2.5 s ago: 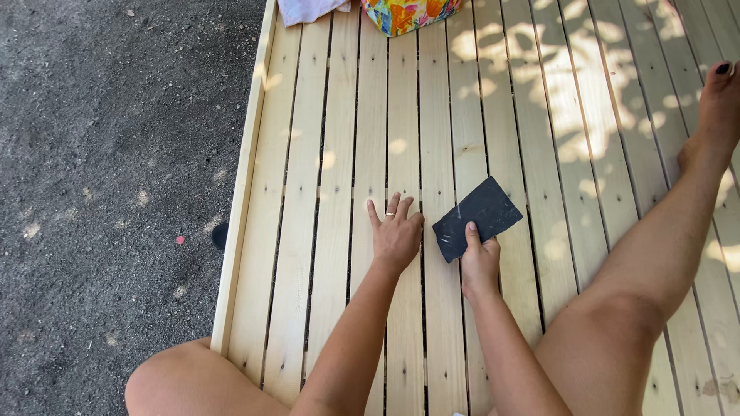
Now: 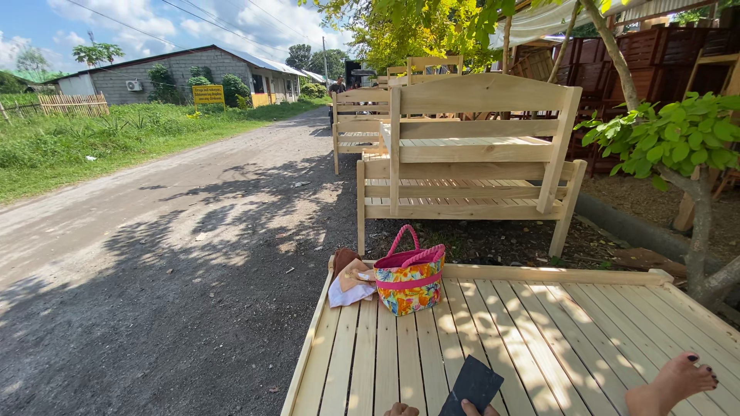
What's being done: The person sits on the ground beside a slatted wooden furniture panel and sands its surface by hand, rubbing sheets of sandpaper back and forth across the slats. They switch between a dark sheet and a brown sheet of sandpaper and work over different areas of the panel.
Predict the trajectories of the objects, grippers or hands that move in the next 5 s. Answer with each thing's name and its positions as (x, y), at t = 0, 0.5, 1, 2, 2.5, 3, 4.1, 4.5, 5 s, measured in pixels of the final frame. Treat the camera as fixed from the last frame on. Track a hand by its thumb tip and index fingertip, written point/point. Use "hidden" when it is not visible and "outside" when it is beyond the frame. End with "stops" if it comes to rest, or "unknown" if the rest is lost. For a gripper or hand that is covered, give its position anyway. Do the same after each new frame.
sandpaper sheet, dark with brown backing: (472, 388) outside (471, 410) (384, 365) (391, 405) outside outside outside outside
right hand: (648, 353)/(642, 324) (635, 375)/(627, 332) (631, 375)/(629, 331) (388, 371)/(385, 360) (518, 315)/(532, 318) outside outside/(380, 394) outside outside/(386, 410)

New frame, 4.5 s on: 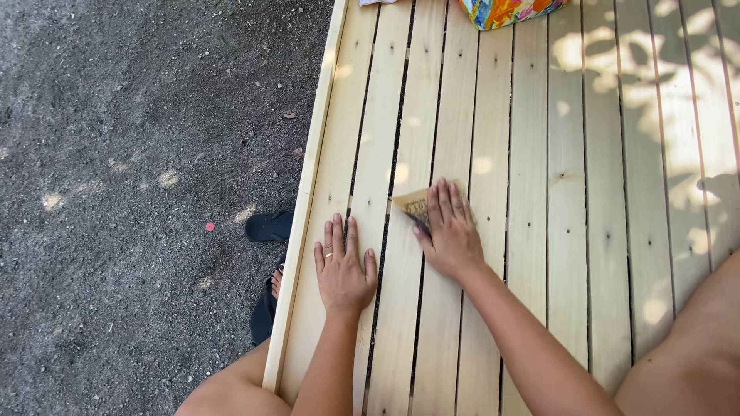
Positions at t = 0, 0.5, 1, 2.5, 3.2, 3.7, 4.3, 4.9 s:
sandpaper sheet, dark with brown backing: (424, 207) (427, 192) (435, 264) (435, 127) (434, 211) (393, 259) (399, 128) (406, 195)
left hand: (368, 252)/(348, 217) (369, 255)/(341, 222) (367, 251)/(342, 218) (367, 252)/(344, 220) (370, 252)/(347, 221) (354, 250)/(345, 218) (344, 265)/(326, 228) (345, 263)/(331, 231)
right hand: (413, 225)/(432, 179) (414, 210)/(438, 168) (425, 285)/(441, 238) (410, 151)/(443, 116) (418, 239)/(441, 194) (390, 286)/(387, 245) (380, 150)/(389, 117) (399, 221)/(401, 184)

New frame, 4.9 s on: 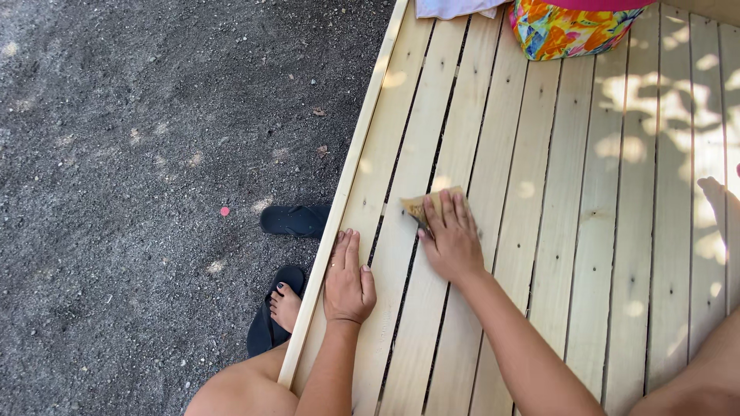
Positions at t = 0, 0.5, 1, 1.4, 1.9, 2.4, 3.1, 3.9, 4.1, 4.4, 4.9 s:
sandpaper sheet, dark with brown backing: (430, 208) (424, 255) (467, 167) (453, 316) (443, 149) (429, 315) (421, 330) (407, 308) (405, 314) (416, 219) (400, 236)
left hand: (363, 267)/(353, 234) (363, 256)/(354, 233) (386, 254)/(368, 224) (386, 252)/(369, 221) (387, 258)/(369, 227) (381, 255)/(365, 226) (359, 252)/(352, 223) (354, 229)/(340, 229) (356, 232)/(340, 230) (352, 239)/(339, 239) (342, 242)/(331, 240)
right hand: (420, 232)/(427, 197) (423, 281)/(426, 240) (451, 186)/(466, 157) (447, 337)/(450, 295) (430, 169)/(441, 141) (427, 343)/(419, 302) (420, 349)/(410, 318) (403, 335)/(401, 297) (396, 339)/(400, 301) (401, 236)/(416, 202) (398, 260)/(398, 223)

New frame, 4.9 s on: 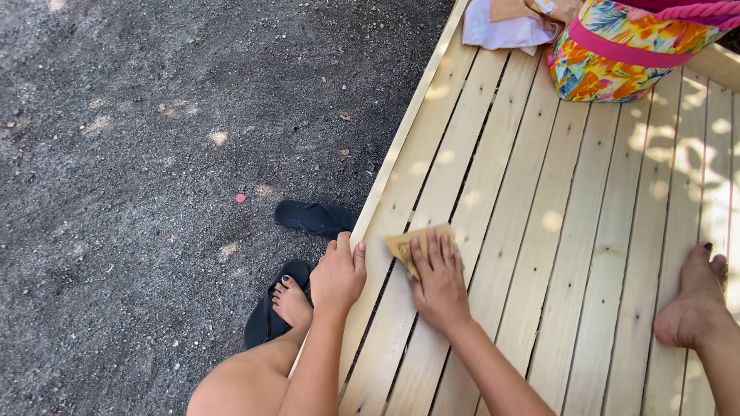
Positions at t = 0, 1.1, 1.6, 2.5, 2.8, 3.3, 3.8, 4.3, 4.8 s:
sandpaper sheet, dark with brown backing: (416, 246) (432, 129) (420, 307) (456, 183) (437, 210) (452, 166) (423, 307) (465, 199) (470, 239)
left hand: (361, 243)/(348, 241) (345, 244)/(339, 244) (344, 241)/(338, 241) (396, 263)/(391, 229) (395, 258)/(391, 225) (394, 263)/(391, 228) (393, 256)/(391, 222) (404, 247)/(403, 231) (413, 236)/(413, 235)
right hand: (411, 269)/(416, 233) (421, 146)/(423, 121) (425, 331)/(409, 302) (446, 204)/(448, 177) (430, 235)/(430, 204) (439, 186)/(444, 159) (423, 327)/(416, 289) (457, 212)/(450, 227) (459, 247)/(457, 237)

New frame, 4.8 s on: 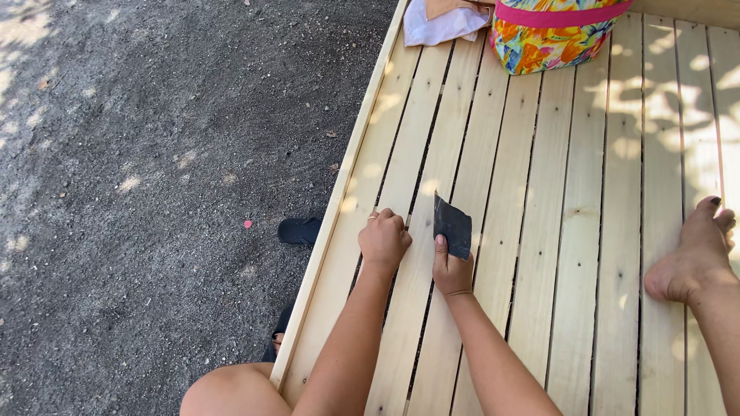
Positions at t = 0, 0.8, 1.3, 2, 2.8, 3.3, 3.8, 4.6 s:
sandpaper sheet, dark with brown backing: (452, 226) (447, 228) (445, 228) (447, 226) (407, 244) (405, 232) (413, 213) (484, 250)
left hand: (399, 233)/(399, 232) (394, 222)/(392, 224) (397, 232)/(398, 230) (336, 213)/(330, 213) (341, 236)/(332, 229) (334, 242)/(326, 252) (331, 239)/(321, 246) (444, 296)/(430, 267)
right hand: (441, 236)/(440, 227) (437, 237)/(436, 232) (437, 237)/(436, 231) (437, 235)/(438, 226) (411, 272)/(413, 235) (407, 258)/(415, 225) (414, 240)/(419, 210) (478, 280)/(487, 254)

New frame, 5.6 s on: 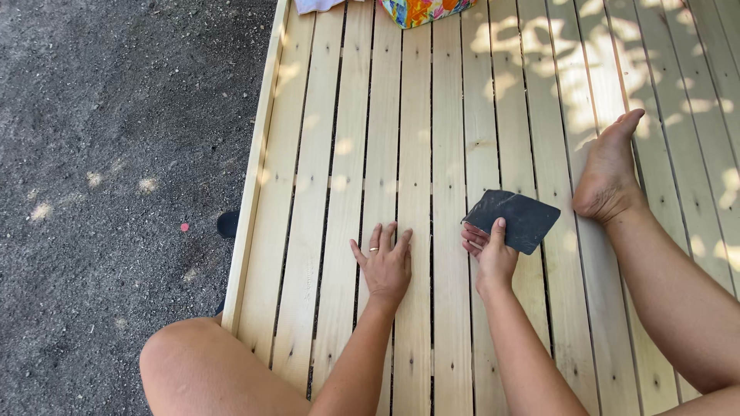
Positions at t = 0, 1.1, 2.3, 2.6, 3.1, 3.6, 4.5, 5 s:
sandpaper sheet, dark with brown backing: (512, 220) (476, 231) (472, 230) (470, 227) (472, 217) (443, 222) (449, 219) (419, 213)
left hand: (405, 248)/(408, 232) (415, 241)/(419, 231) (416, 246)/(416, 248) (411, 269)/(406, 272) (296, 216)/(272, 200) (415, 233)/(410, 209) (408, 239)/(411, 215) (407, 240)/(409, 214)
right hand: (498, 220)/(481, 220) (467, 233)/(449, 237) (465, 233)/(448, 236) (464, 231)/(447, 235) (469, 223)/(461, 218) (441, 233)/(443, 232) (440, 234)/(443, 230) (439, 244)/(432, 222)

